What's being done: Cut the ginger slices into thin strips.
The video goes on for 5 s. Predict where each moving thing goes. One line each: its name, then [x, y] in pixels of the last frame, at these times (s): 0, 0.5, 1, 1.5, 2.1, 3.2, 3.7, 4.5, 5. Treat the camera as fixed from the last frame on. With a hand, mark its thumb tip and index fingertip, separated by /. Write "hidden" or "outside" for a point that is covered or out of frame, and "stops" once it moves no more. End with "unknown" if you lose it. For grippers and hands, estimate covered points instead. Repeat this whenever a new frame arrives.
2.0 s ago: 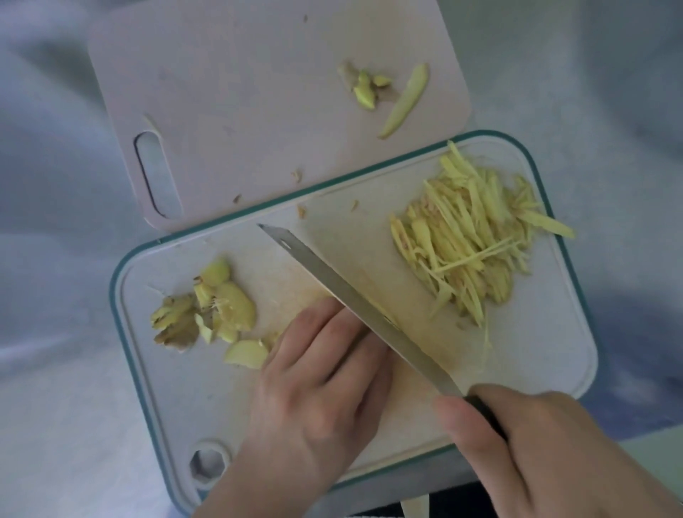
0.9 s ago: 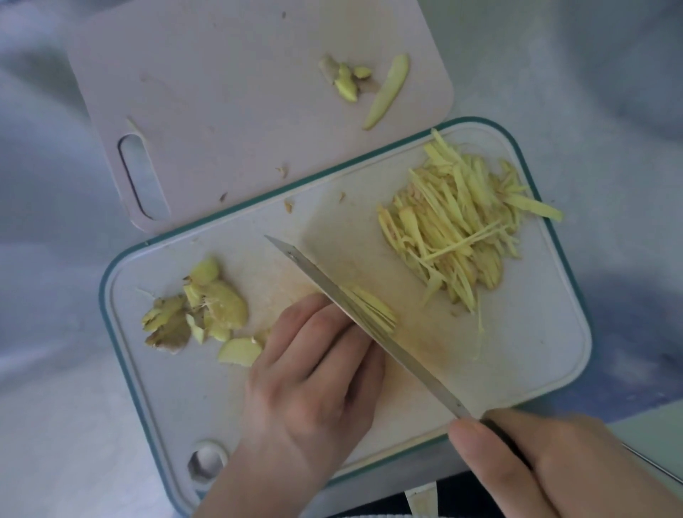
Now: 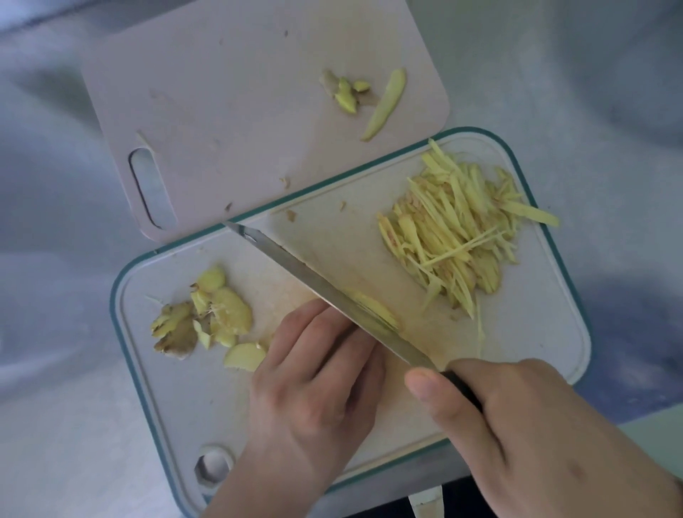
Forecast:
kitchen knife with black handle: [352, 312] [350, 314] [370, 335] [374, 339] [362, 332] [343, 312] [360, 336] [320, 318] [438, 295]
stack of long ginger slices: [365, 315] [365, 316] [364, 317] [365, 314] [365, 315] [363, 314] [363, 315] [363, 317] [459, 268]
left hand: [358, 323]/[364, 325] [353, 324]/[361, 325] [350, 324]/[360, 328] [347, 327]/[356, 323] [349, 327]/[354, 326] [350, 331]/[353, 334] [342, 333]/[350, 338] [340, 343]/[350, 360] [320, 347]/[323, 362]
right hand: [470, 444]/[414, 400] [465, 456]/[410, 406] [430, 399]/[470, 479] [433, 400]/[493, 467] [429, 409]/[477, 485] [440, 408]/[455, 444] [447, 428]/[473, 486] [416, 436]/[427, 450] [525, 341]/[568, 418]

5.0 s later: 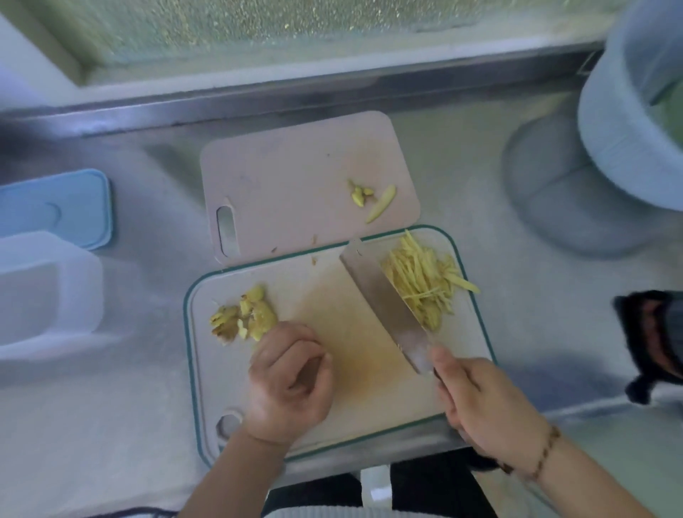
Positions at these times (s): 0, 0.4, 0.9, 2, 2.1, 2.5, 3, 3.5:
kitchen knife with black handle: [395, 317] [408, 325] [350, 332] [381, 331] [382, 330] [377, 331] [378, 336] [381, 343]
stack of long ginger slices: [403, 299] [384, 305] [374, 293] stops
broad oval ginger slice: [264, 317] [267, 316] [266, 310] [324, 356] stops
pale ginger slice: [268, 349] [268, 349] [268, 349] [268, 349] [268, 349] [268, 349] [270, 353] [323, 338]
brown ginger peel piece: [226, 330] hidden hidden hidden hidden [217, 339] [225, 344] [233, 350]
left hand: [321, 345]/[320, 357] [253, 335]/[257, 323] [269, 307]/[250, 307] [252, 344]/[249, 330] [228, 337]/[220, 326] [216, 337]/[215, 325] [261, 362]/[259, 342] [320, 337]/[315, 324]
right hand: [433, 342]/[462, 401] [452, 384]/[474, 433] [388, 369]/[434, 422] [422, 375]/[464, 413] [424, 372]/[464, 414] [419, 372]/[462, 413] [423, 377]/[462, 419] [423, 381]/[469, 425]

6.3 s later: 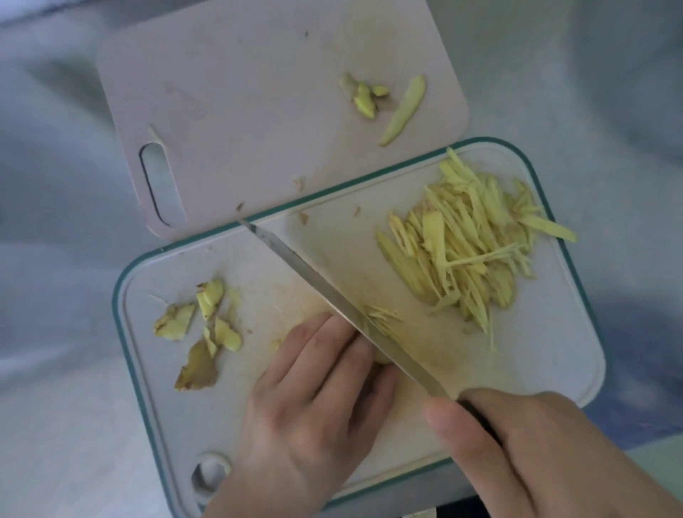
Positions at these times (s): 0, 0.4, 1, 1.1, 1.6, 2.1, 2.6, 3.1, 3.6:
kitchen knife with black handle: hidden hidden hidden [373, 342] [390, 368] [377, 354] [337, 318] [364, 342] [352, 327]

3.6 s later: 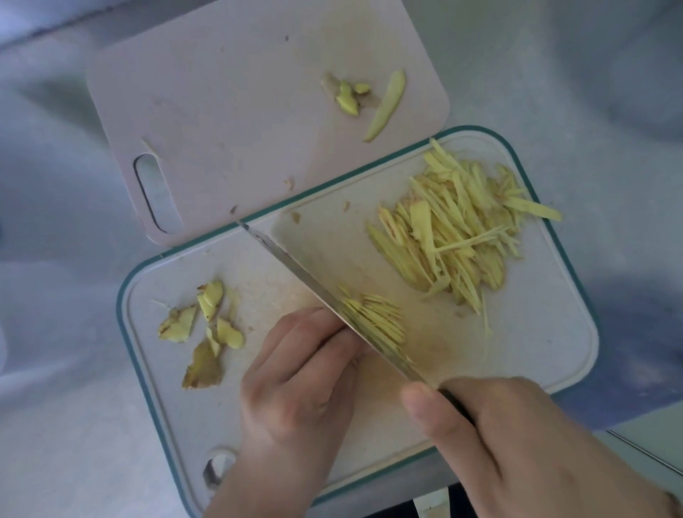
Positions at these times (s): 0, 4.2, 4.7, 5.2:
kitchen knife with black handle: [347, 316] hidden [325, 266] [308, 288]
broad oval ginger slice: [376, 319] [345, 324] [330, 330] [372, 325]
left hand: [336, 323]/[351, 328] [350, 326]/[352, 325] [355, 328]/[352, 327] [350, 330]/[349, 329]

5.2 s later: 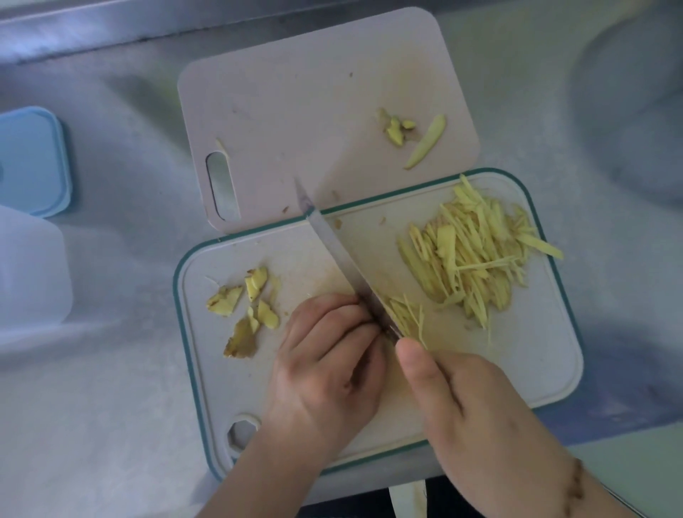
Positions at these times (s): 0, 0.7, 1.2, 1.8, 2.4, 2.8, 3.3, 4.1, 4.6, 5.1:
kitchen knife with black handle: [357, 280] [365, 322] [401, 365] [416, 327] [439, 338] [430, 342] [479, 293] [582, 252] [511, 276] [499, 311]
broad oval ginger slice: [402, 317] [391, 317] [407, 323] [427, 269] [419, 268] stops
brown ginger peel piece: [241, 341] [241, 341] [241, 341] [244, 327] [264, 334] [237, 334] [300, 252] [400, 168] stops
small angular ginger slice: [224, 300] [224, 300] [224, 300] [224, 300] [224, 300] [224, 300] [224, 300] [224, 300] [226, 307] [257, 320]
left hand: [371, 326]/[370, 325] [364, 327]/[360, 338] [301, 356]/[321, 339] [242, 345]/[237, 330] [266, 352]/[275, 322] [226, 354]/[234, 333] [304, 260]/[306, 240] [202, 256]/[205, 235] [234, 306]/[235, 293] [251, 330]/[259, 315]
right hand: [416, 345]/[389, 399] [431, 418]/[439, 457] [458, 434]/[505, 493] [471, 351]/[531, 430] [494, 365]/[568, 455] [489, 363]/[559, 454] [540, 345]/[592, 440] [670, 329]/outside [580, 346]/[618, 445] [581, 390]/[617, 476]

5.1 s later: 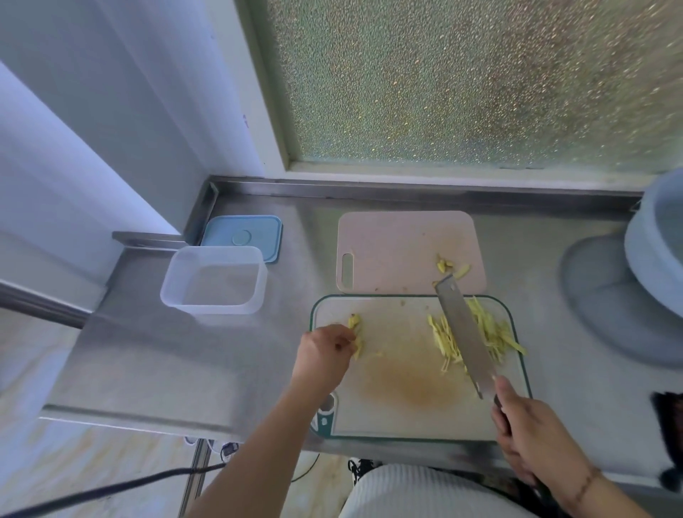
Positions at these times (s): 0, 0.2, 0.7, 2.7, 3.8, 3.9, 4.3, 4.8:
kitchen knife with black handle: [468, 344] [469, 345] [460, 356] [434, 364] [422, 330] [423, 331] [429, 354] [427, 351]
small angular ginger slice: [350, 340] [356, 345] [371, 356] [427, 362] [424, 353] stops
left hand: [347, 344]/[352, 338] [350, 344]/[352, 348] [366, 364]/[362, 368] [421, 365]/[422, 361] [420, 366]/[419, 364] stops
right hand: [493, 377]/[510, 428] [495, 380]/[510, 431] [483, 384]/[506, 439] [456, 373]/[460, 427] [447, 352]/[454, 402] [452, 359]/[451, 404] [457, 381]/[465, 425] [455, 385]/[459, 429]

